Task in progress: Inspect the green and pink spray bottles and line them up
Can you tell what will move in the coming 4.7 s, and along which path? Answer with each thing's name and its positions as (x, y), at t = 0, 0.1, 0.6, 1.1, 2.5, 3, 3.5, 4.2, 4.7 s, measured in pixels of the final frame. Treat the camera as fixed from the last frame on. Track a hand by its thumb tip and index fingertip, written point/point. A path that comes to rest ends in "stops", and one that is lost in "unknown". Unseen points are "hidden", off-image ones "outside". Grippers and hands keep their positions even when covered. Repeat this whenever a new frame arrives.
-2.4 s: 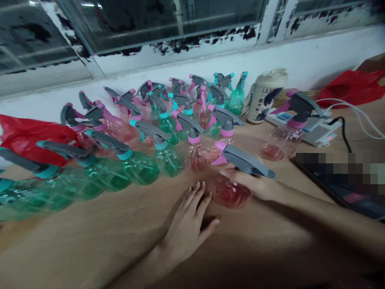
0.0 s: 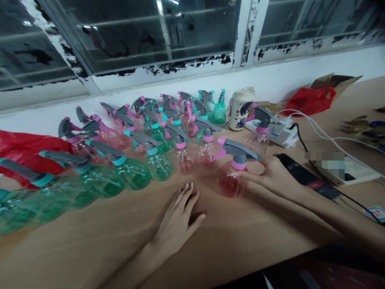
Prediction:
pink spray bottle with grey trigger: (233, 173) (240, 164) (235, 145) (231, 139) stops
pink spray bottle with grey trigger: (259, 135) (259, 135) (259, 135) (259, 135) (231, 183) (195, 199) (202, 200) (196, 195) (189, 189)
left hand: (202, 215)/(198, 194) (202, 214)/(199, 194) (211, 211)/(211, 193) (217, 206)/(216, 187) (220, 219)/(208, 183) (199, 228)/(186, 194) (206, 227)/(194, 192) (196, 224)/(187, 193) (193, 221)/(187, 196)
right hand: (235, 172)/(235, 157) (243, 164)/(244, 156) (233, 141)/(240, 138) (233, 138)/(240, 130) (237, 181)/(234, 176) (197, 202)/(193, 193) (182, 199)/(173, 184) (183, 184)/(186, 184) (178, 181)/(173, 172)

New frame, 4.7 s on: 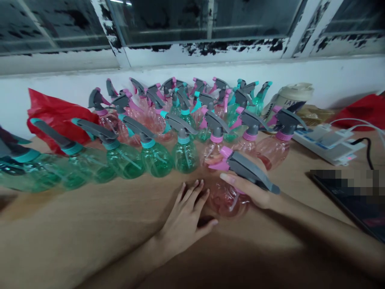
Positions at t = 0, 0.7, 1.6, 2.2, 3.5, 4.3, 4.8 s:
pink spray bottle with grey trigger: (231, 190) (233, 187) (237, 190) (237, 189) (237, 189) (238, 188) (239, 191)
right hand: (222, 178)/(215, 166) (222, 176)/(218, 172) (225, 178)/(218, 167) (225, 182)/(214, 163) (225, 181)/(219, 171) (225, 180)/(217, 169) (225, 178)/(228, 178)

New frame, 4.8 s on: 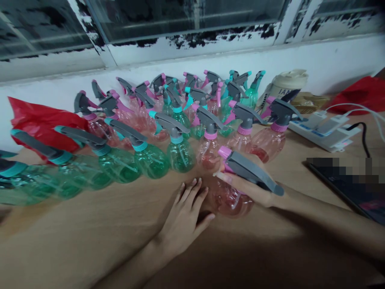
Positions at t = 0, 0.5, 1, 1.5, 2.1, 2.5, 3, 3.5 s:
pink spray bottle with grey trigger: (233, 190) (235, 189) (234, 188) (234, 189) (236, 191) (238, 203) (265, 219) (384, 183)
left hand: (213, 215)/(208, 190) (213, 214)/(207, 190) (213, 215)/(208, 190) (213, 215)/(208, 190) (212, 215)/(208, 190) (212, 214)/(208, 190) (212, 212)/(207, 189) (226, 223)/(225, 199)
right hand: (220, 178)/(222, 177) (219, 182)/(211, 155) (220, 180)/(207, 162) (219, 178)/(218, 176) (219, 182)/(214, 172) (224, 201)/(214, 157) (244, 196)/(243, 179) (338, 170)/(332, 157)

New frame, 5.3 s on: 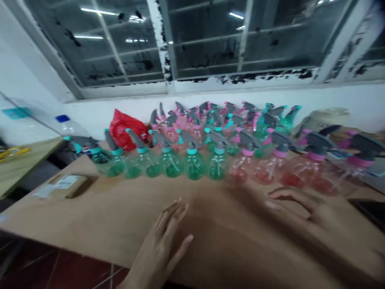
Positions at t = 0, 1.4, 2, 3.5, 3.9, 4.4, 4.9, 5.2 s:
green spray bottle with grey trigger: (106, 160) (89, 188) (231, 206) (269, 193) stops
left hand: (185, 235)/(188, 207) (101, 192)/(84, 182) (238, 227)/(225, 194) (240, 205)/(237, 192) (236, 202)/(237, 192) stops

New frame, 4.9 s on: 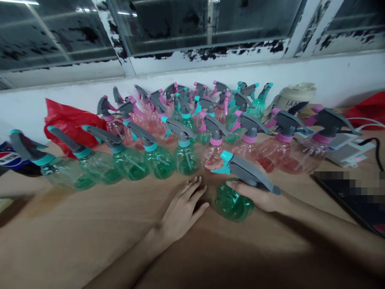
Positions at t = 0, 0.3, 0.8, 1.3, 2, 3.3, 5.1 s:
right hand: (230, 184)/(230, 185) (226, 181)/(226, 181) (228, 183)/(217, 167) (228, 183)/(215, 167) (225, 183)/(223, 180) (226, 181)/(218, 172) (227, 181)/(222, 178)

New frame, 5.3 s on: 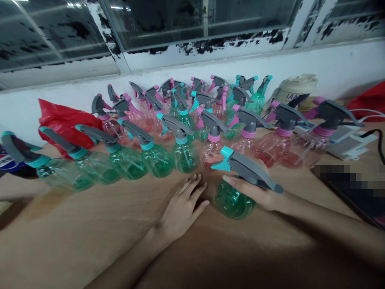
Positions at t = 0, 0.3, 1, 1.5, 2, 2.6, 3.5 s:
green spray bottle with grey trigger: (236, 192) (236, 191) (236, 192) (229, 195) (114, 259) (2, 234) (25, 190)
green spray bottle with grey trigger: (52, 169) (52, 169) (52, 169) (52, 169) (52, 169) (52, 169) (25, 192)
left hand: (208, 201)/(207, 184) (208, 202)/(207, 184) (208, 202)/(207, 184) (216, 221)/(210, 183) (147, 268)/(140, 225) (17, 237)/outside (33, 194)/(14, 181)
right hand: (225, 179)/(220, 176) (224, 180)/(213, 170) (224, 180)/(214, 170) (214, 183)/(207, 169) outside/(63, 231) outside outside

